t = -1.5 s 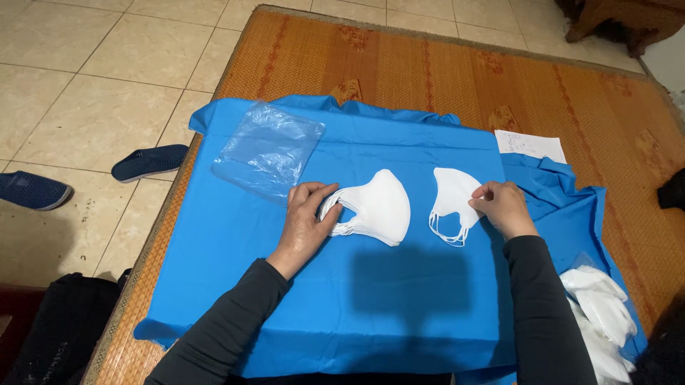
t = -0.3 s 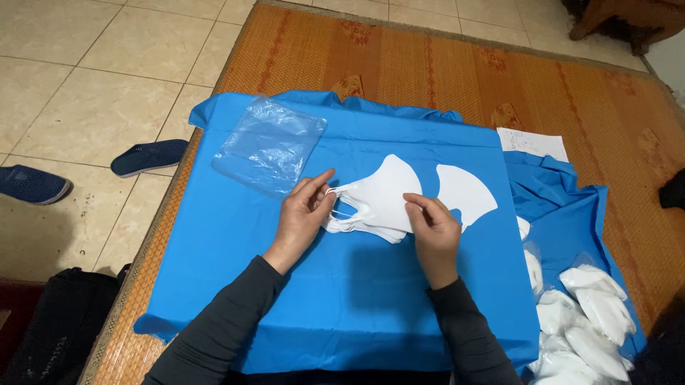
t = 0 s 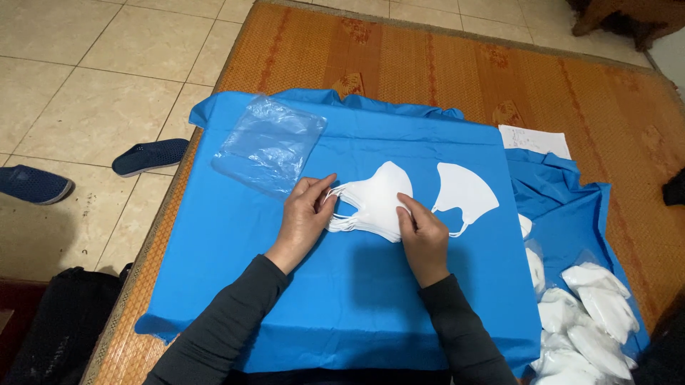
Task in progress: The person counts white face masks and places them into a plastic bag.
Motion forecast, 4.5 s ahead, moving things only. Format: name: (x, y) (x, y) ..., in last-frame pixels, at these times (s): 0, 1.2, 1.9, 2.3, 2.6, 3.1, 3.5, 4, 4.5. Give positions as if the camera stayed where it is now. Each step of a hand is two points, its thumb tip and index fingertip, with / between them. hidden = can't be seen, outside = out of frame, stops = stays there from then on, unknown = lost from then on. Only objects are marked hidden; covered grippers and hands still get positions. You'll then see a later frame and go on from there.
stack of white face masks: (375, 211) (375, 207) (359, 220) (367, 223) (367, 223) (378, 217) (376, 208) stops
white face mask: (466, 192) (461, 191) (398, 198) (386, 193) (393, 193) (384, 197) hidden hidden hidden
left hand: (336, 198)/(337, 176) (344, 204)/(337, 181) (350, 215)/(349, 183) (330, 190)/(330, 180) (330, 195)/(342, 199) (335, 199)/(333, 177) (339, 208)/(336, 183) (369, 187)/(349, 167) (383, 200)/(361, 182)
right hand: (398, 209)/(401, 195) (471, 195)/(486, 179) (431, 204)/(428, 199) (410, 206)/(409, 195) (417, 203)/(418, 189) (406, 204)/(420, 180) (399, 211)/(410, 190) (395, 215)/(413, 191) (394, 215)/(414, 190)

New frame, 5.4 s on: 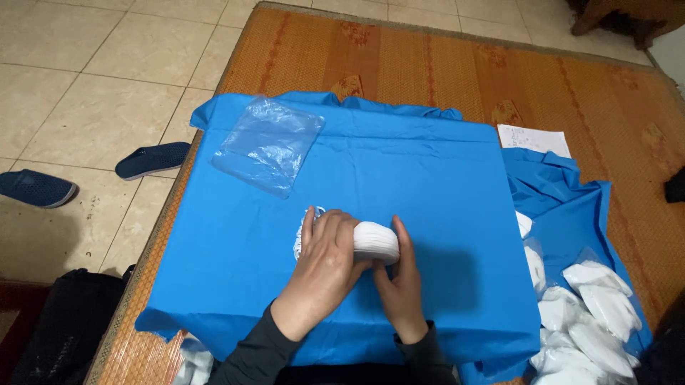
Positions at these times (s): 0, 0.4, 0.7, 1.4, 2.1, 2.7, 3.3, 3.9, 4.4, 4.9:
clear plastic bag: (269, 145) (269, 145) (269, 145) (269, 145) (269, 145) (269, 145) (275, 148) (339, 184) (355, 186) (353, 184)
left hand: (368, 261)/(359, 224) (366, 266)/(360, 229) (363, 260)/(360, 230) (362, 261)/(359, 231) (360, 261)/(353, 233) (319, 263)/(319, 232) (240, 162)/(243, 126) (305, 203)/(313, 183) (339, 200)/(333, 198) (334, 210)/(312, 172)
right hand: (377, 264)/(397, 220) (370, 275)/(394, 220) (371, 272)/(400, 225) (370, 274)/(396, 224) (373, 272)/(405, 222) (384, 252)/(393, 220) (381, 253)/(391, 221) (379, 258)/(388, 218) (370, 255)/(358, 237) (376, 244)/(374, 227)

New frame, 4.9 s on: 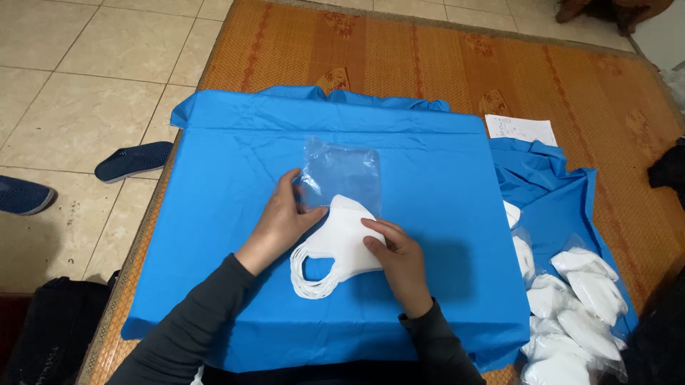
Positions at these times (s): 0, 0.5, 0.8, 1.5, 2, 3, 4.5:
stack of white face masks: (345, 242) (342, 232) (334, 230) (336, 193) (329, 175) (336, 172) (341, 177)
clear plastic bag: (341, 180) (340, 173) (337, 174) (328, 167) (322, 166) (335, 178) (338, 188)
left hand: (323, 206)/(299, 168) (325, 218)/(322, 202) (324, 215)/(321, 204) (313, 205)/(322, 198) (311, 209)/(320, 195) (314, 227)/(319, 213) (320, 207)/(339, 181)
right hand: (367, 240)/(364, 222) (348, 267)/(357, 213) (360, 255)/(346, 208) (361, 203)/(321, 180) (347, 186)/(317, 154) (352, 217)/(349, 188) (357, 250)/(350, 211)

